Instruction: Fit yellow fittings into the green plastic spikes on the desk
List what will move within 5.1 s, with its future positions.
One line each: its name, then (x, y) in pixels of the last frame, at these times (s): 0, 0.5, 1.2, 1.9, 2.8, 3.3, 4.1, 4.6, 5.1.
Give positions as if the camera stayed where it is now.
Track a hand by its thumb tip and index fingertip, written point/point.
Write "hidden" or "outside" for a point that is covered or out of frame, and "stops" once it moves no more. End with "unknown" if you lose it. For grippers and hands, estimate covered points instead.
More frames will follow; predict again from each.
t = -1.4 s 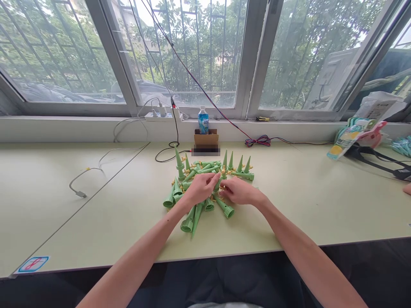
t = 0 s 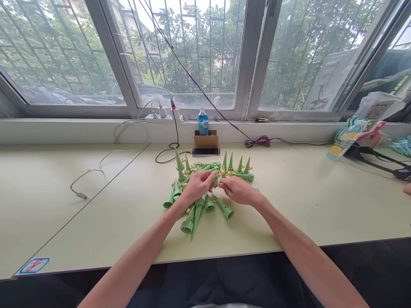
small yellow fitting: (220, 182) (220, 181) (221, 178) (221, 177) (223, 176) stops
left hand: (218, 172)/(214, 185) (218, 172)/(215, 184) (222, 176)/(214, 183) (222, 179)/(220, 180) (224, 184)/(222, 179) (225, 184)/(223, 179) (227, 185)/(224, 180) (226, 185)/(224, 180) (228, 188)/(226, 178)
right hand: (222, 184)/(227, 193) (222, 183)/(228, 191) (224, 181)/(228, 191) (224, 179)/(229, 187) (226, 177)/(231, 185) (226, 176)/(232, 185) (226, 175)/(232, 185) (226, 176)/(231, 186) (225, 172)/(228, 185)

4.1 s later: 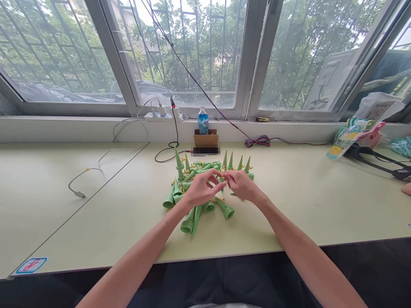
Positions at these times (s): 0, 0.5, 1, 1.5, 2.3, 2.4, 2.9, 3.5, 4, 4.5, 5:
green plastic spike: (222, 181) (221, 181) (223, 182) (223, 182) (218, 176) (218, 176) (222, 176) (221, 174) (221, 171) (222, 171) (219, 169)
left hand: (227, 185)/(224, 179) (226, 184)/(224, 180) (228, 188)/(226, 178) (229, 190)/(225, 179) (225, 181)/(219, 172) (225, 181)/(218, 172) (223, 182)/(220, 177) (220, 167)/(222, 185) (226, 179)/(223, 185) (226, 182)/(222, 183) (226, 177)/(222, 180)

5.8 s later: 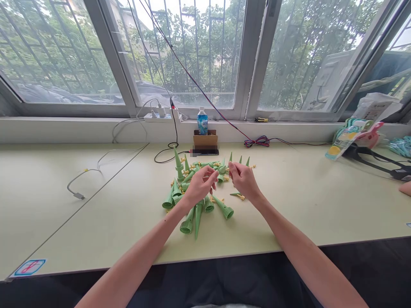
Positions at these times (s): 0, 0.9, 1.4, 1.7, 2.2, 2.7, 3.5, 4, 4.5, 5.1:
left hand: (221, 172)/(218, 177) (223, 179)/(219, 176) (217, 168)/(219, 182) (216, 168)/(220, 184) (217, 169)/(220, 183) (221, 174)/(220, 180) (222, 178)/(222, 175) (222, 180)/(222, 173) (223, 180)/(221, 171) (218, 168)/(223, 186)

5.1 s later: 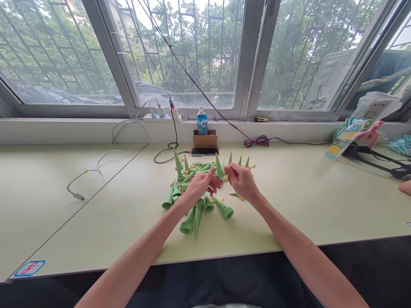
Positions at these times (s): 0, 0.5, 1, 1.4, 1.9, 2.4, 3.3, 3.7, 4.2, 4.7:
left hand: (218, 168)/(222, 186) (218, 170)/(222, 183) (221, 175)/(218, 182) (222, 179)/(218, 176) (222, 179)/(219, 168) (221, 177)/(218, 167) (223, 178)/(216, 178) (213, 166)/(217, 181) (214, 166)/(220, 181) (216, 168)/(219, 179)

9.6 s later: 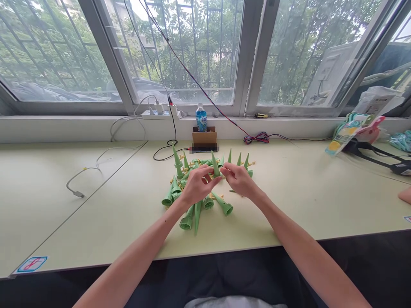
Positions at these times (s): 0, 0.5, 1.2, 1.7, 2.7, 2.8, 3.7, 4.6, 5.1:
left hand: (224, 178)/(219, 179) (224, 178)/(219, 179) (220, 169)/(218, 179) (217, 166)/(220, 184) (224, 177)/(221, 178) (224, 175)/(221, 175) (217, 166)/(220, 184) (220, 168)/(217, 177) (220, 170)/(221, 184)
right hand: (222, 169)/(231, 177) (222, 167)/(233, 178) (225, 164)/(231, 175) (222, 167)/(232, 177) (225, 162)/(233, 177) (226, 161)/(232, 176) (224, 166)/(230, 177) (228, 160)/(231, 174) (225, 165)/(230, 177)

